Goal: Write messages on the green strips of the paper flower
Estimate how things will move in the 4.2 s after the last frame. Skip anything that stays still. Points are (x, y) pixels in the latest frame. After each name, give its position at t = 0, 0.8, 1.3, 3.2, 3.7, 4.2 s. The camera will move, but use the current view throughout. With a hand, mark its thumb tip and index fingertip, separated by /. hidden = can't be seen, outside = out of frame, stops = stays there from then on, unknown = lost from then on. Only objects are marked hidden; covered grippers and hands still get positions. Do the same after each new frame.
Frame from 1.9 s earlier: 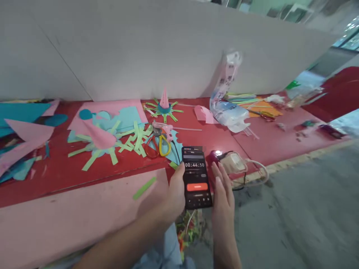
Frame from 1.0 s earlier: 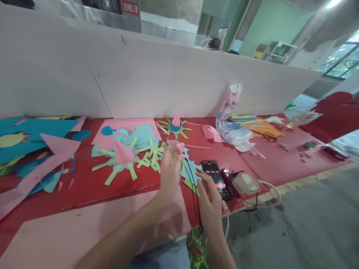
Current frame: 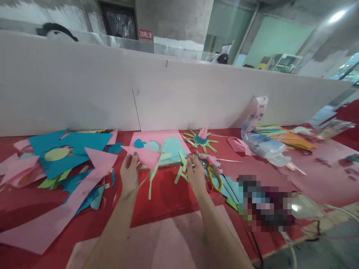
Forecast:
paper flower with pink cone, light blue base and green strips: (150, 159) (173, 161) (176, 158) (164, 166) (159, 161) (152, 159)
left hand: (137, 155)/(139, 153) (162, 165)/(158, 152) (145, 157)/(151, 157) (162, 168)/(168, 166) (156, 164)/(161, 163) (149, 163)/(155, 160)
right hand: (190, 160)/(186, 156) (184, 161)/(180, 165) (185, 163)/(181, 163) (168, 173)/(167, 176) (190, 159)/(188, 163) (165, 176)/(165, 176)

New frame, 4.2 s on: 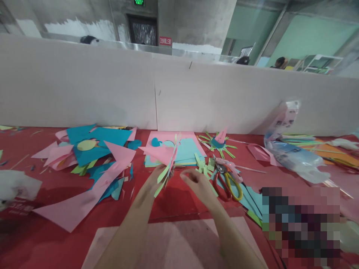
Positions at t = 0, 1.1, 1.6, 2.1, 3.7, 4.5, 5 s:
paper flower with pink cone, light blue base and green strips: (167, 158) (165, 154) (176, 169) (178, 177) (179, 180) (185, 171) (191, 166)
left hand: (166, 161)/(171, 159) (166, 158)/(171, 156) (165, 161)/(167, 160) (168, 166)/(166, 162) (182, 166)/(184, 161) (186, 170)/(185, 162) (172, 159)/(173, 157)
right hand: (183, 176)/(182, 176) (190, 169)/(186, 177) (213, 161)/(210, 165) unknown

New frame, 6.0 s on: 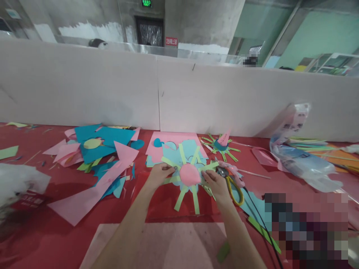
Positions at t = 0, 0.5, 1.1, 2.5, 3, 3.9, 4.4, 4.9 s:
paper flower with pink cone, light blue base and green strips: (189, 175) (188, 174) (189, 173) (189, 173) (184, 177) (178, 183) stops
bunch of teal paper circles: (158, 143) (158, 143) (158, 143) (158, 143) (158, 143) (158, 143) (166, 133) (170, 140)
left hand: (176, 167)/(173, 171) (175, 165)/(172, 170) (174, 166)/(169, 173) (175, 167)/(174, 169) (172, 168)/(171, 169) (154, 142)/(152, 140) (165, 137)/(163, 134) unknown
right hand: (203, 172)/(204, 178) (202, 174)/(203, 178) (202, 173)/(208, 182) (202, 173)/(208, 181) (198, 175)/(198, 179) (192, 177)/(193, 183) stops

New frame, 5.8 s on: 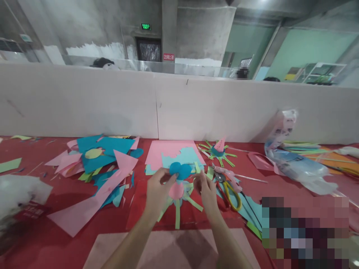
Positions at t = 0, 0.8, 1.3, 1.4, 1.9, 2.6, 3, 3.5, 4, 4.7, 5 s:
bunch of teal paper circles: (181, 170) (180, 180) (178, 179) (176, 177) (185, 186) (184, 187) (164, 171) (181, 188) (196, 174) (192, 180) (182, 189)
rounded light blue paper scrap: (186, 176) (186, 186) (185, 189) (187, 188) (188, 181) (188, 183) (165, 163) (181, 176) (151, 163) (135, 172) (135, 172)
left hand: (175, 174)/(175, 175) (176, 183)/(176, 181) (173, 183)/(173, 180) (171, 184)/(171, 178) (176, 189)/(183, 184) (177, 187)/(178, 190) (157, 174)/(159, 179) (174, 183)/(174, 185) (148, 170)/(148, 170) (167, 181)/(169, 177) (175, 186)/(179, 192)
right hand: (203, 173)/(192, 180) (191, 182)/(188, 194) (191, 181)/(191, 190) (191, 181)/(191, 190) (190, 182)/(184, 184) (187, 184)/(185, 187) (197, 178)/(192, 182) (188, 185)/(184, 185) (203, 176)/(202, 182) (198, 178)/(197, 185) (189, 185)/(187, 190)

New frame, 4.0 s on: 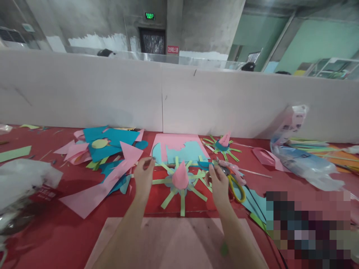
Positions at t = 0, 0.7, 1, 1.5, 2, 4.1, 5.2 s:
bunch of teal paper circles: (204, 164) (199, 169) (190, 178) (191, 176) (195, 177) (203, 199) (199, 204)
rounded light blue paper scrap: (157, 153) (142, 162) stops
left hand: (154, 160)/(154, 160) (174, 170)/(175, 167) (182, 175)/(185, 181) (186, 177)/(185, 182) (190, 179)/(186, 188) (198, 200)/(201, 199) (196, 204)/(198, 200)
right hand: (209, 167)/(208, 172) (205, 169)/(203, 176) (195, 175)/(193, 179) (196, 176)/(191, 171) (198, 177)/(196, 170) (243, 171)/(246, 173) (173, 168)/(174, 166)

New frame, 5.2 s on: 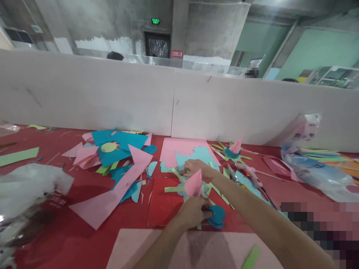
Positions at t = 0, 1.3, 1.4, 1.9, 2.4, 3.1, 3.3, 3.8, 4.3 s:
bunch of teal paper circles: (217, 216) (218, 211) (218, 211) (188, 168) (208, 165) (202, 170) (198, 157) (213, 164) (209, 175)
pale pink pen: (184, 173) (207, 166) (208, 166) (210, 166) (229, 156) (220, 157) (232, 152) (229, 158) (223, 159)
left hand: (213, 216)/(214, 212) (213, 211)/(212, 208) (214, 211)/(212, 208) (190, 172)/(186, 170) (205, 169)/(201, 168) (198, 168)/(196, 168) (198, 161)/(198, 164) (210, 165)/(207, 160) (204, 166)/(202, 167)
right hand: (185, 175)/(187, 173) (202, 171)/(202, 170) (203, 170)/(203, 169) (205, 174)/(203, 167) (223, 167)/(224, 162) (214, 164)/(217, 162) (224, 153)/(222, 155) (221, 165)/(223, 162) (216, 172)/(222, 165)

